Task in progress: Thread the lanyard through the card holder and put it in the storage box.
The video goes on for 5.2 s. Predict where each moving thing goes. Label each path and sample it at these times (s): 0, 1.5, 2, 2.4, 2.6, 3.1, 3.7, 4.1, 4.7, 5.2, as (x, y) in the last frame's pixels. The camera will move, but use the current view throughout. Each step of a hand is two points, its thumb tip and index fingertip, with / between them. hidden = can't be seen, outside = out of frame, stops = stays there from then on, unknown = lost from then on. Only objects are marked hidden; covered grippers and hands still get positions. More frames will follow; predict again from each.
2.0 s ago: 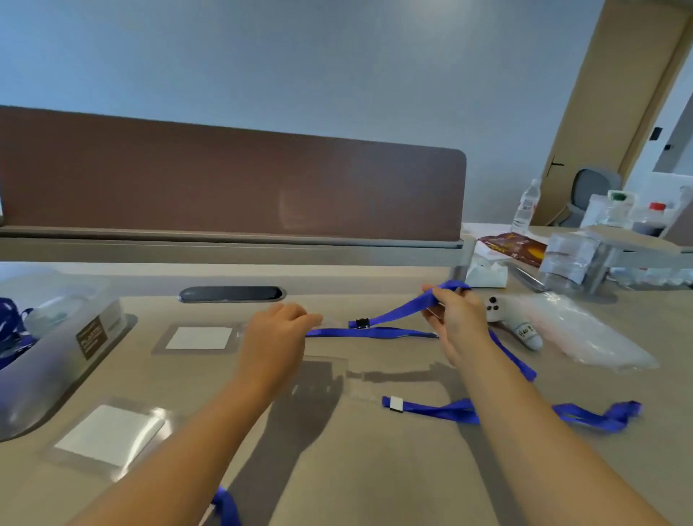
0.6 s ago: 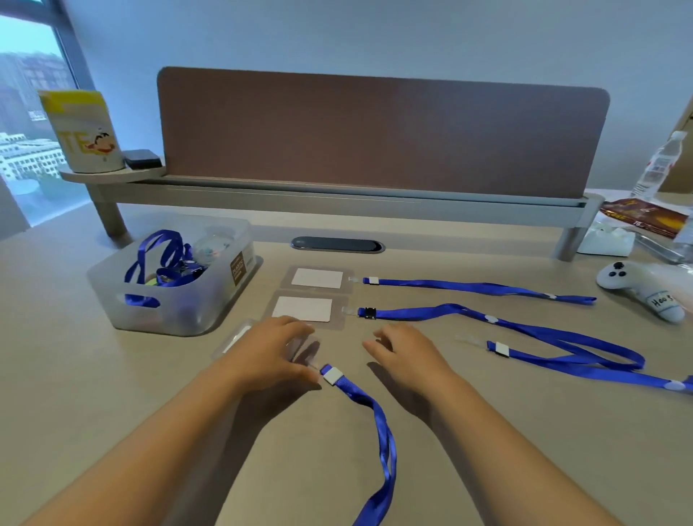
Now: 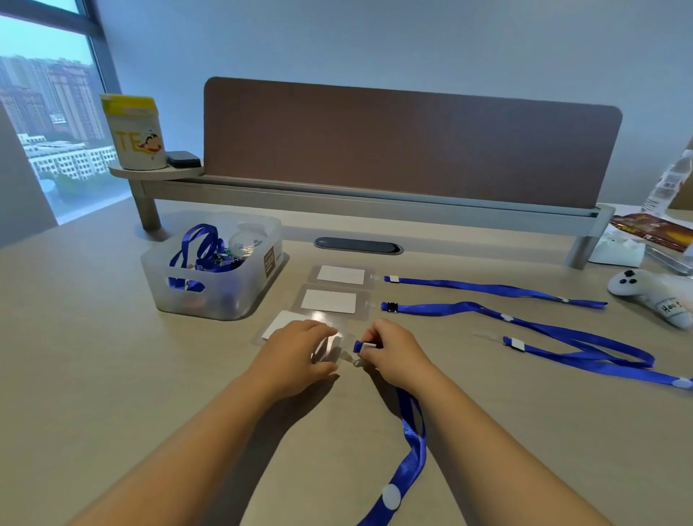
clear card holder with white card: (295, 329) (375, 311) (358, 307) (356, 308) (356, 310) (351, 319) (356, 329) (355, 313) (327, 307) (316, 350)
blue lanyard with round white slider: (412, 461) (406, 445) (409, 451) (394, 467) (390, 465) (384, 456) (370, 441) (380, 432) (414, 407) (424, 492)
left hand: (342, 357)/(340, 321) (379, 304)/(373, 280) (357, 292)/(350, 291) (356, 300)/(362, 272) (358, 302)/(367, 282) (361, 301)/(357, 297) (355, 289)/(357, 268) (349, 283)/(358, 280) (356, 290)/(365, 279) (348, 337)/(361, 327)
right hand: (360, 345)/(360, 346) (382, 286)/(376, 283) (367, 288)/(373, 304) (363, 300)/(365, 311) (364, 304)/(361, 310) (360, 307)/(355, 307) (366, 282)/(358, 288) (373, 282)/(370, 294) (406, 271)/(412, 261) (358, 418)/(386, 352)

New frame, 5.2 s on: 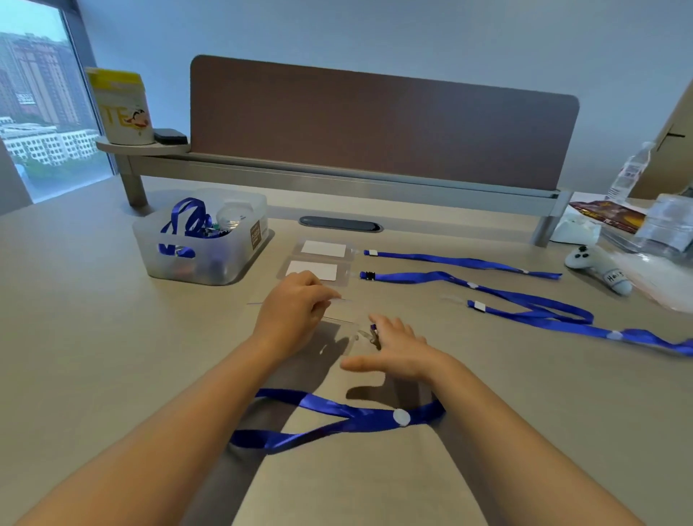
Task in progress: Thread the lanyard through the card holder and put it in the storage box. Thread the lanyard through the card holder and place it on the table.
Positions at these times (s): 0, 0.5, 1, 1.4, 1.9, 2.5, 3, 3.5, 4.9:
clear card holder with white card: (298, 302) (265, 317) (261, 310) (244, 272) (147, 182) (130, 189) (269, 229) (403, 279) (384, 280)
blue lanyard with round white slider: (390, 418) (365, 422) (346, 356) (330, 313) (231, 185) (197, 228) (191, 221) stops
blue lanyard with black and white buckle: (590, 330) (590, 330) (590, 330) (590, 330) (590, 330) (590, 330) (590, 330) (597, 326) (542, 350)
left hand: (326, 292)/(338, 285) (297, 303)/(306, 291) (291, 292)/(299, 281) (243, 265)/(246, 251) (139, 181)/(144, 170) (122, 186)/(127, 174) (266, 221)/(268, 209) (410, 273)/(417, 266) (384, 262)/(387, 246)
right hand: (335, 361)/(362, 311) (325, 405)/(338, 352) (337, 369)/(340, 331) (330, 306)/(325, 296) (227, 171)/(224, 165) (210, 224)/(210, 215) (321, 242)/(325, 228) (475, 317)/(477, 313) (408, 268)/(405, 279)

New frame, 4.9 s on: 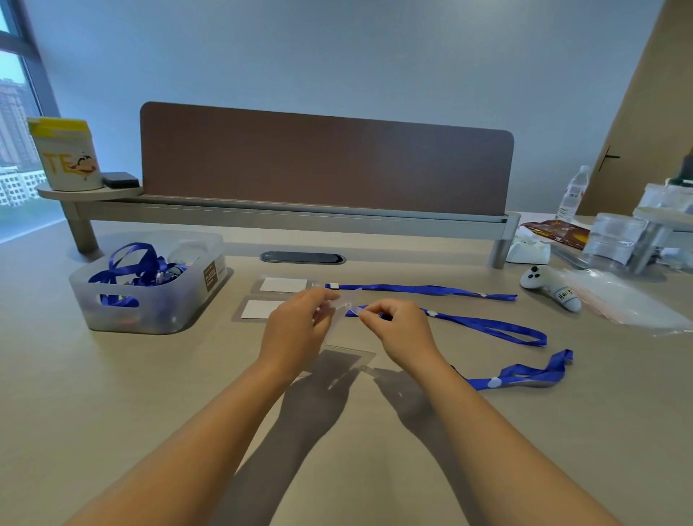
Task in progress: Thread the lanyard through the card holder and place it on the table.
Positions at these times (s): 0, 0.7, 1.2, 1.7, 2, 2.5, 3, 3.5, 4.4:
clear card holder with white card: (334, 319) (333, 328) (336, 326) (333, 322) (335, 327) (334, 331) (325, 328) (260, 344) (259, 347)
blue lanyard with black and white buckle: (487, 383) (478, 382) (481, 381) (481, 382) (481, 382) (478, 382) (463, 375) (451, 374) (448, 358)
left hand: (332, 301)/(335, 284) (342, 304)/(338, 288) (332, 316)/(350, 293) (345, 306)/(347, 306) (344, 306)/(346, 306) (342, 298)/(337, 304) (330, 314)/(332, 302) (288, 354)/(299, 345) (303, 368)/(299, 339)
right hand: (358, 305)/(357, 315) (349, 302)/(349, 313) (351, 284)/(347, 314) (346, 306)/(338, 315) (342, 311)/(333, 314) (341, 308)/(331, 314) (334, 307)/(329, 311) (368, 326)/(354, 318) (362, 351)/(371, 329)

